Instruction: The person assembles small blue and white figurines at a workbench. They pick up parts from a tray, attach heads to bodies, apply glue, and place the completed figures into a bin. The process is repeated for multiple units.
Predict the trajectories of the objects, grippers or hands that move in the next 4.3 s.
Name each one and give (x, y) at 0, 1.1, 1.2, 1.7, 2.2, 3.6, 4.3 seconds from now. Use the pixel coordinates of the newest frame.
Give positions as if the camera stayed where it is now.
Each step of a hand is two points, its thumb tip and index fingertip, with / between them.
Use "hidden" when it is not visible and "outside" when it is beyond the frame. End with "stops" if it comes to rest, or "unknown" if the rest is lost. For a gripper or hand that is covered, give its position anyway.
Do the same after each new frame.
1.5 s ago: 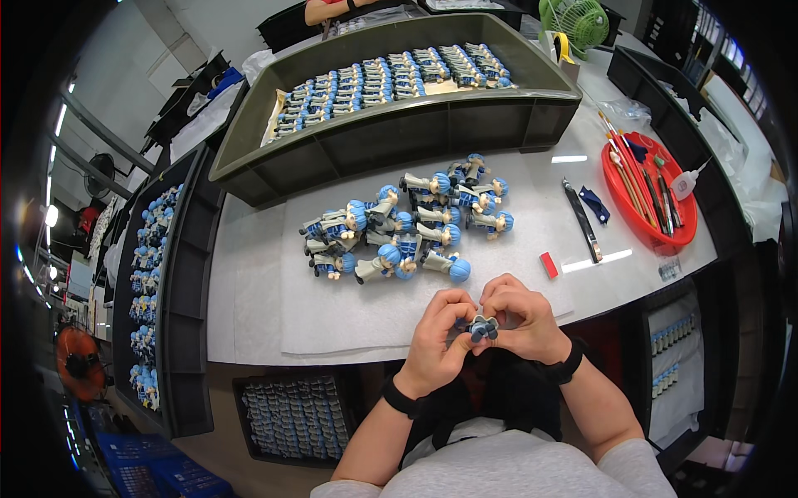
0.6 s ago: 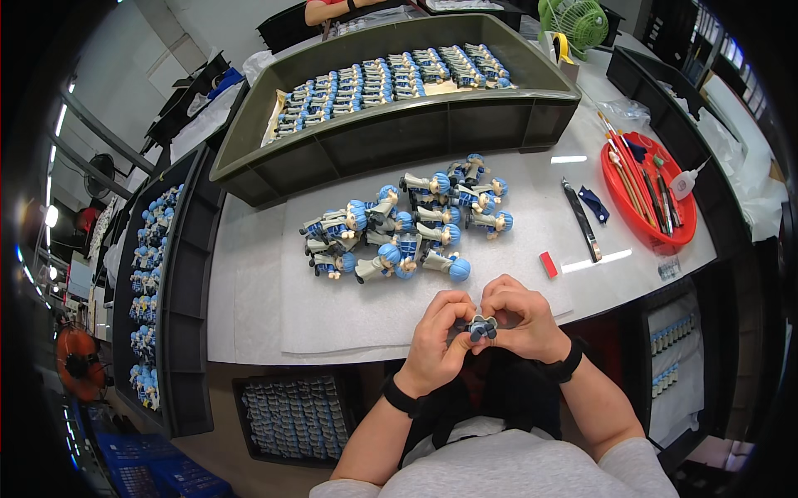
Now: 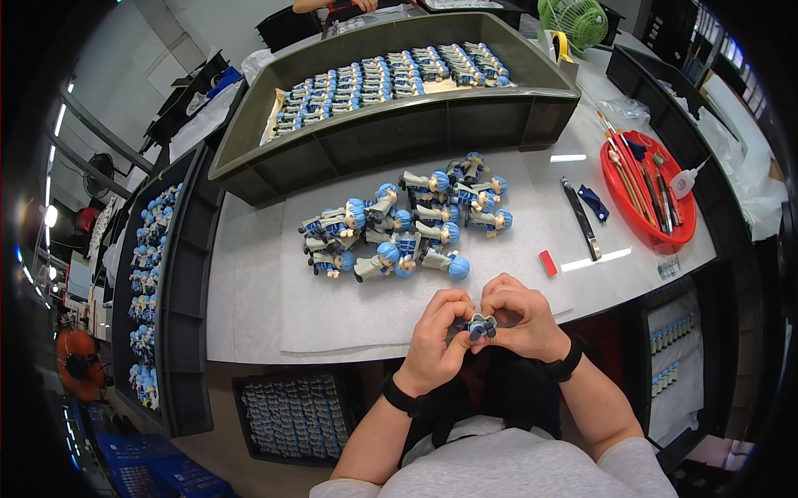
blue-haired figurine: (481, 326) (456, 326) (434, 321) (447, 317) (460, 312) hidden hidden
left hand: (476, 330)/(473, 319) (451, 327)/(447, 316) (442, 313)/(437, 306) (437, 316)/(444, 303) stops
right hand: (471, 346)/(481, 319) (458, 342)/(463, 316) (449, 339)/(454, 311) (445, 320)/(444, 305) stops

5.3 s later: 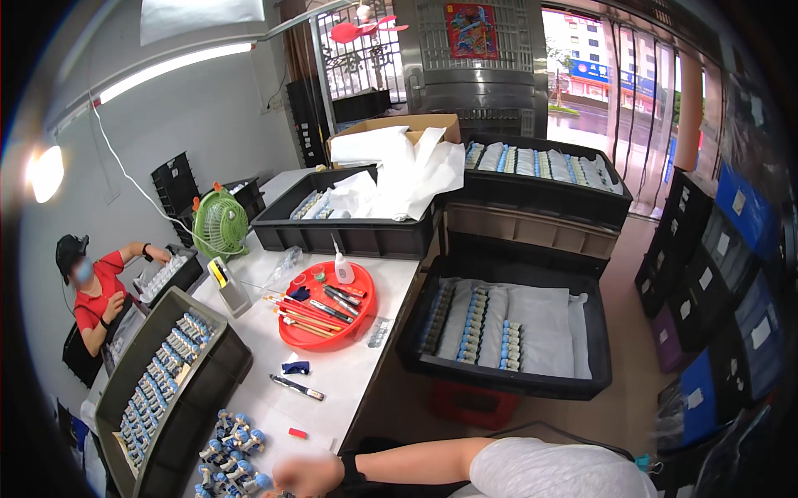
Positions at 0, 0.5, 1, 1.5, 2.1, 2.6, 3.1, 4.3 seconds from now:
right hand: outside/(286, 496) outside/(281, 487) (289, 497)/(275, 484) outside/(275, 484) outside/(277, 486) outside/(274, 485) outside/(272, 485) outside/(280, 487)

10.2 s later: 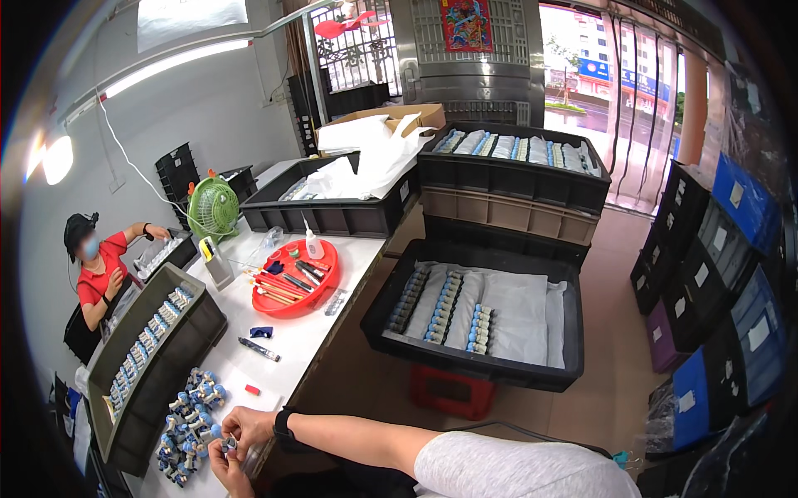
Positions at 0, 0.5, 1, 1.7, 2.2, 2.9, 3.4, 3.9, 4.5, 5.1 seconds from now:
left hand: (228, 445)/(229, 446) (228, 445)/(229, 447) (228, 445)/(229, 445) (227, 445)/(229, 445) (228, 445)/(229, 445) (227, 445)/(229, 443) (225, 445)/(227, 442) (235, 441)/(229, 437) (245, 441)/(231, 432) (247, 442)/(224, 431)
right hand: (242, 460)/(231, 443) (243, 458)/(233, 444) (244, 458)/(233, 443) (242, 459)/(232, 442) (242, 458)/(232, 442) (243, 458)/(231, 441) (241, 456)/(226, 438) (248, 454)/(232, 433) (248, 449)/(233, 432) (249, 443)/(230, 433)

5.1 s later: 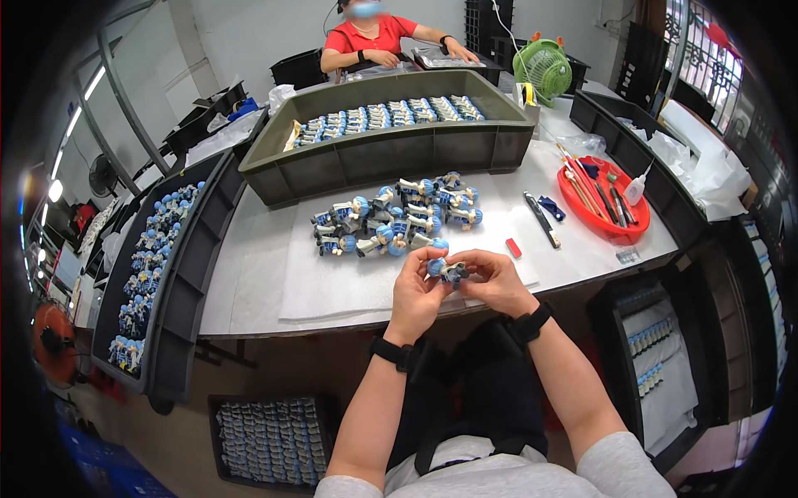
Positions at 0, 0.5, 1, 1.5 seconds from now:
blue-haired figurine: (446, 270) (444, 270) (423, 271) (662, 298)
left hand: (455, 282)/(443, 253) (449, 284)/(439, 256) (429, 276)/(416, 249) (406, 271)/(401, 251)
right hand: (457, 285)/(448, 260) (466, 269)/(451, 255) (438, 275)/(433, 264) (658, 312)/(664, 299)

